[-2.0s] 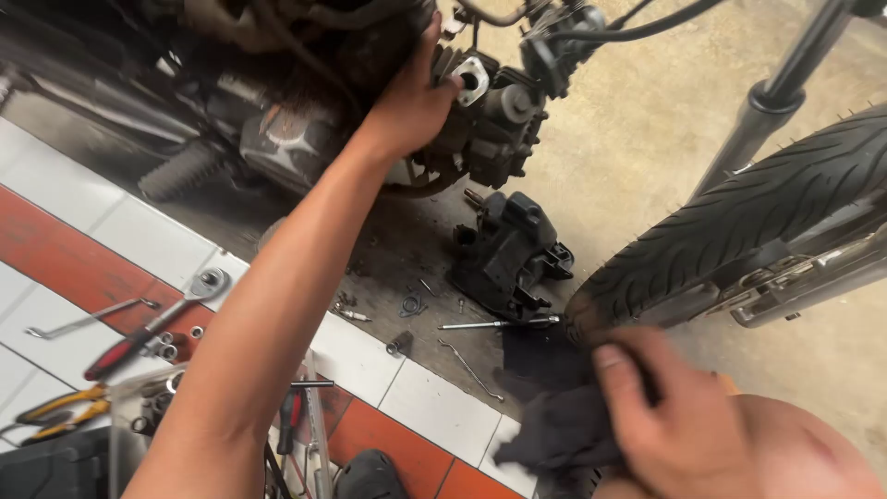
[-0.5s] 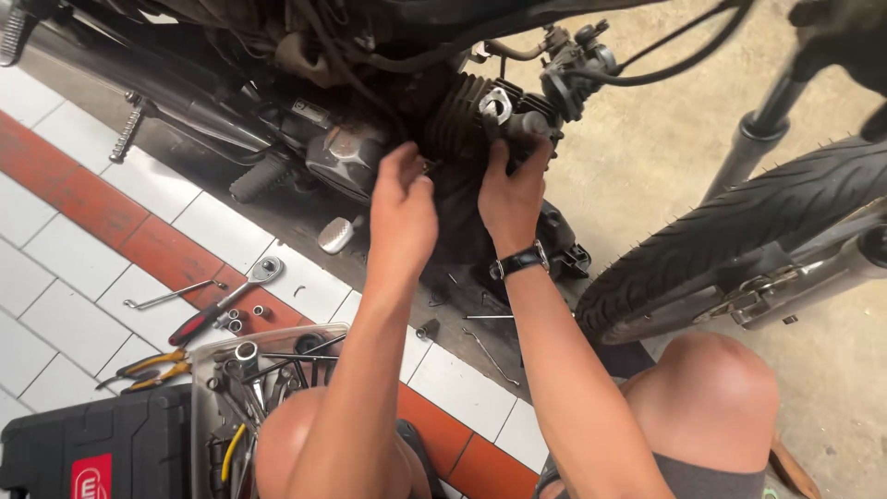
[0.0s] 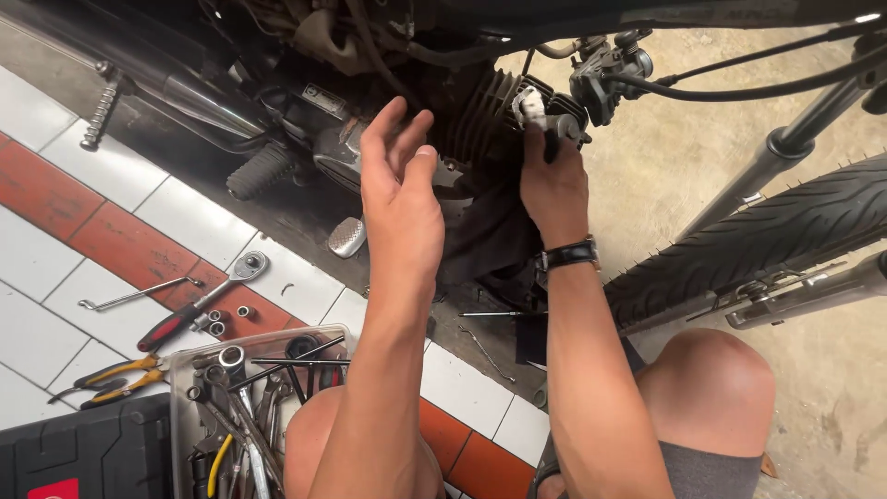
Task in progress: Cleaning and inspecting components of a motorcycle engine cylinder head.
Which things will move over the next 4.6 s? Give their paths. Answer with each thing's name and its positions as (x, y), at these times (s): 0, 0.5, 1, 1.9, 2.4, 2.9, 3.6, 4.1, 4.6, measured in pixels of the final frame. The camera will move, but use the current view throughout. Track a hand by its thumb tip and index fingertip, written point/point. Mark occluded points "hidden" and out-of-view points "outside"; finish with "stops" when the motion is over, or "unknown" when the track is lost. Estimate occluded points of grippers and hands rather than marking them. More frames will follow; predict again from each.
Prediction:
dark cloth rag: (488, 229) (489, 232) (498, 227) (492, 229) (488, 226) (494, 235) (503, 234) stops
metal cutter blade: (534, 114) (545, 124) (547, 118) (537, 137) (538, 116) (544, 129) (543, 130) (546, 120) (542, 113)
left hand: (421, 151)/(400, 101) (409, 143)/(381, 96) (415, 140)/(383, 95) (420, 148)/(385, 104) (417, 147)/(382, 101) (419, 146)/(384, 102) (400, 145)/(363, 99) (393, 143)/(359, 96) (404, 140)/(375, 98)
right hand: (538, 128)/(543, 140) (543, 139)/(542, 145) (542, 136)/(538, 154) (544, 145)/(541, 152) (535, 140)/(532, 162) (544, 137)/(548, 150) (550, 141)/(538, 150) (546, 139)/(544, 159) (539, 138)/(544, 154)

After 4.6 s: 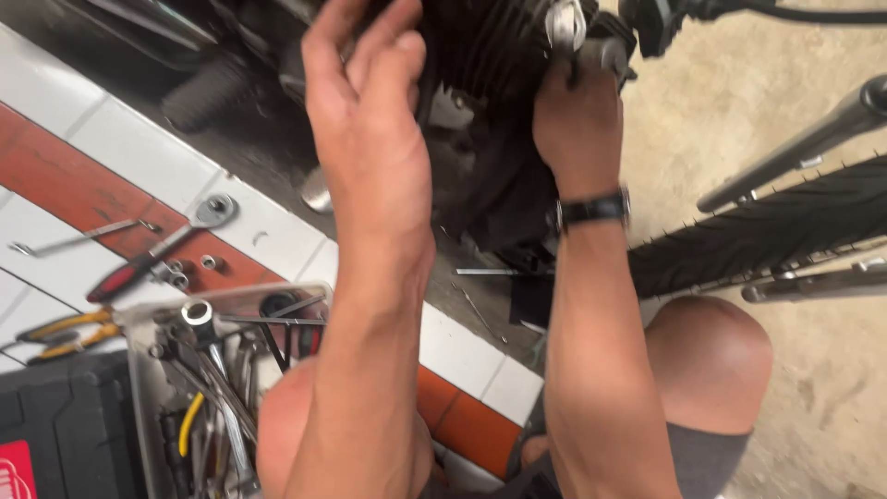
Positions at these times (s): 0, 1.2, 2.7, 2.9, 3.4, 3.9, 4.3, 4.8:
dark cloth rag: (506, 180) (582, 270) (614, 116) (612, 124) (632, 97) (627, 103) (622, 102) (620, 90)
metal cutter blade: (564, 36) hidden outside outside outside (566, 3) (561, 11) (561, 3)
left hand: (399, 45)/outside (520, 110)/(516, 42) (553, 79)/outside (558, 81)/outside (553, 81)/(575, 2) (554, 82)/(576, 3) (552, 76)/(581, 4) (551, 66)/outside
right hand: (558, 67)/(560, 90) (610, 218)/(602, 216) (609, 41)/outside (615, 55)/(592, 4) (623, 44)/outside (626, 30)/outside (619, 34)/outside (628, 33)/outside

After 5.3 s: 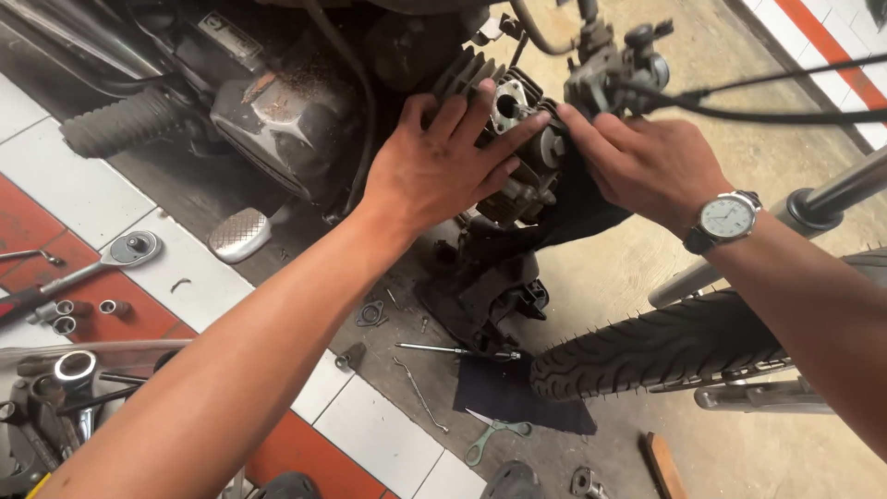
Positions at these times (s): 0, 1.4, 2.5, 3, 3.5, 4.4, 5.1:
dark cloth rag: (582, 208) (574, 205) (585, 209) (577, 210) (551, 258) (577, 346) (554, 256)
metal cutter blade: (541, 112) (532, 107) (519, 96) (513, 83) (537, 133) (587, 233) (575, 134)
left hand: (513, 159)/(542, 108) (503, 159)/(526, 110) (494, 158)/(521, 102) (490, 161)/(512, 103) (502, 151)/(497, 88) (481, 177)/(502, 123) (467, 158)/(479, 81)
right hand: (585, 152)/(567, 109) (574, 153)/(550, 104) (578, 139)/(545, 86) (564, 130)/(529, 81) (561, 142)/(562, 94) (608, 291)/(601, 246) (597, 174)/(588, 170)

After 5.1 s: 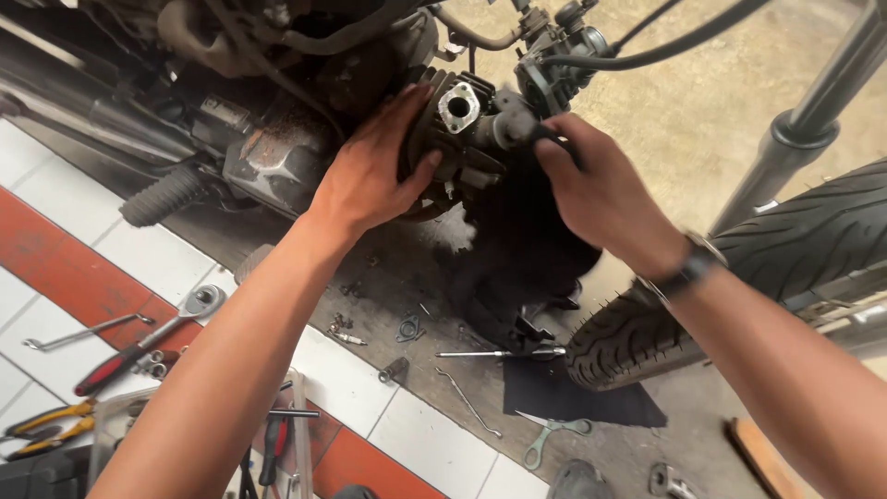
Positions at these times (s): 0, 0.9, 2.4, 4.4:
dark cloth rag: (527, 229) (495, 224) (509, 242) (492, 222)
metal cutter blade: (516, 114) (506, 116) (497, 132) (486, 113)
left hand: (434, 160)/(425, 92) (492, 148)/(513, 83) (487, 149)/(486, 95) unknown
right hand: (543, 144)/(541, 143) (515, 127)/(526, 128) (513, 144)/(521, 158) (510, 133)/(503, 106)

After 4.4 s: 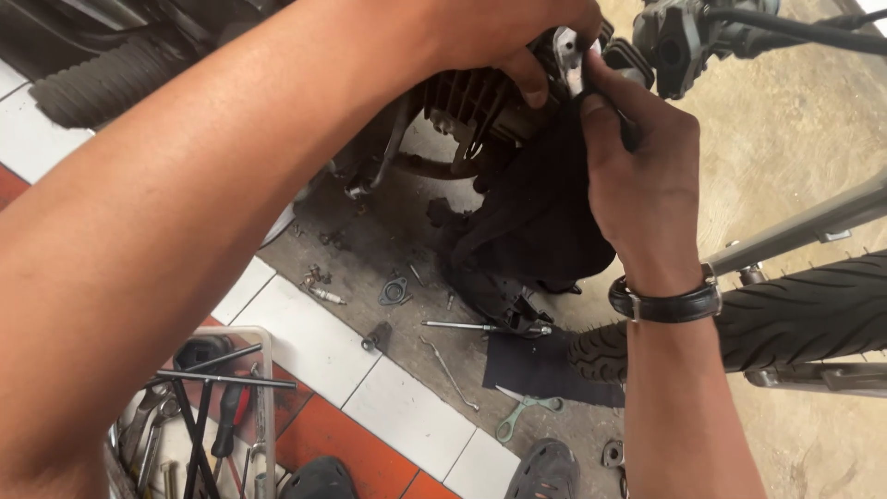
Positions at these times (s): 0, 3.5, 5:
dark cloth rag: (541, 208) (553, 209) (497, 466)
metal cutter blade: (571, 64) (618, 51) (453, 450)
right hand: (601, 101)/(592, 59) (646, 101)/(653, 50) (489, 481)/(475, 448)

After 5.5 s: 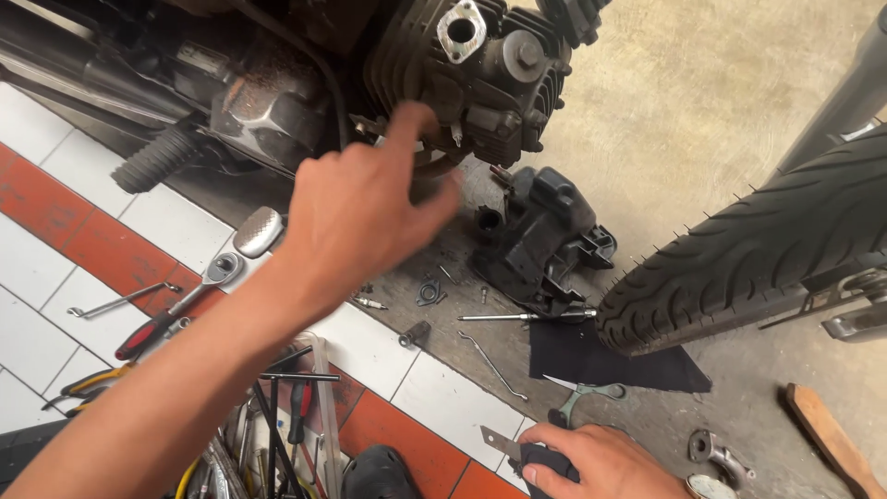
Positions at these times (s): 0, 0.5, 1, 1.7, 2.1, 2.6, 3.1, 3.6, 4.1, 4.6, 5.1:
dark cloth rag: (545, 464) (550, 462) (555, 461) (590, 234) (536, 158) (581, 141) (567, 144) (447, 391) (401, 434) (408, 426) (403, 424)
metal cutter blade: (500, 442) (505, 441) (512, 442) (509, 57) (464, 64) (483, 6) outside (530, 75) (428, 15) hidden hidden
left hand: (455, 181)/(427, 115) (451, 184)/(411, 77) (450, 121)/(430, 37) (420, 81)/(407, 31) (457, 104)/outside (458, 106)/outside (448, 124)/(393, 29) (506, 340)/(494, 316) (466, 389)/(460, 380) (465, 373)/(457, 373) (467, 370)/(457, 368)
right hand: (532, 476)/(525, 447) (537, 470)/(530, 442) (540, 466)/(534, 443) (561, 126)/(555, 75) (513, 81)/(473, 59) (519, 16)/outside (582, 33)/(562, 15) (502, 11)/outside (447, 7)/outside (459, 16)/(451, 23) (461, 17)/(447, 26)

